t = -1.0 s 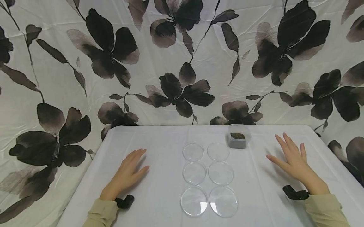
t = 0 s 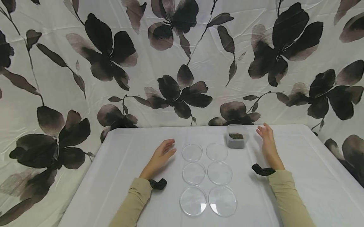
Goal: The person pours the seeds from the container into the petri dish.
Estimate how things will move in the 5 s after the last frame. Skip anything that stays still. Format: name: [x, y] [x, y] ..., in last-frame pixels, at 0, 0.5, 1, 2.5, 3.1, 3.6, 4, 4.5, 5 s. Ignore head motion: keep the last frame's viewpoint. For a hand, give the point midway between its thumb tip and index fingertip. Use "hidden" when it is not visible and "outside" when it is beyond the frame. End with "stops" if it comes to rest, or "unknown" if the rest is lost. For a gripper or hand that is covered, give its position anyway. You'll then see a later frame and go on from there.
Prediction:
clear plastic seed container: [236, 137] [236, 137] [236, 137] [236, 138] [237, 132] [227, 128] [221, 129] [213, 126] [209, 130]
left hand: [170, 144] [178, 142] [177, 148] [179, 150] [180, 150] stops

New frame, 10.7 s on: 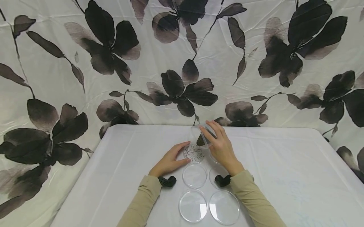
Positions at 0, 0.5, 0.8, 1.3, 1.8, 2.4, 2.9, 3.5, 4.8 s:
clear plastic seed container: [202, 137] [201, 137] [201, 137] [205, 135] [218, 128] [236, 129] [244, 132] [246, 137] [245, 139]
right hand: [203, 133] [202, 134] [203, 133] [205, 132] [214, 127] [234, 127] [241, 132] [242, 136] [233, 139]

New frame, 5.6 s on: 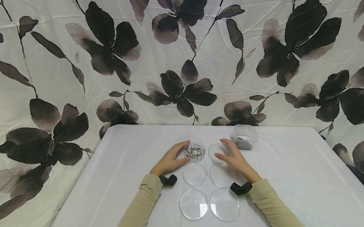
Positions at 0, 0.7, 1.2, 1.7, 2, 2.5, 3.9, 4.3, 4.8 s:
small clear petri dish lid: [219, 153] [219, 152] [217, 151] [216, 150] [216, 148] [208, 146] [197, 144] [194, 146] [193, 148]
right hand: [213, 146] [211, 149] [209, 148] [208, 145] [207, 143] [203, 142] [189, 143] [183, 145] [181, 149]

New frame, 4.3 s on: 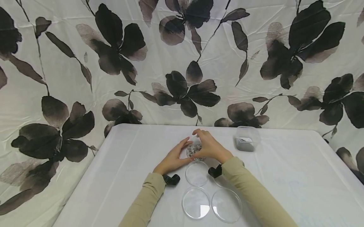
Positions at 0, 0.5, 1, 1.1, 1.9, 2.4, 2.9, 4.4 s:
right hand: [187, 145] [184, 148] [185, 148] [185, 148] [189, 148] [189, 148] [185, 150] [229, 120]

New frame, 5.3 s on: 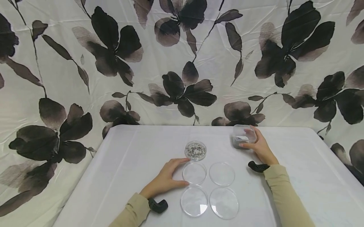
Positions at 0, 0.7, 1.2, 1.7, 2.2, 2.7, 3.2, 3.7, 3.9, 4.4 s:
clear plastic seed container: [243, 137] [244, 129] [230, 130] [216, 140] [207, 147] [202, 153] [201, 155] stops
right hand: [239, 134] [238, 128] [224, 129] [210, 138] [202, 144] [200, 148] [196, 151] stops

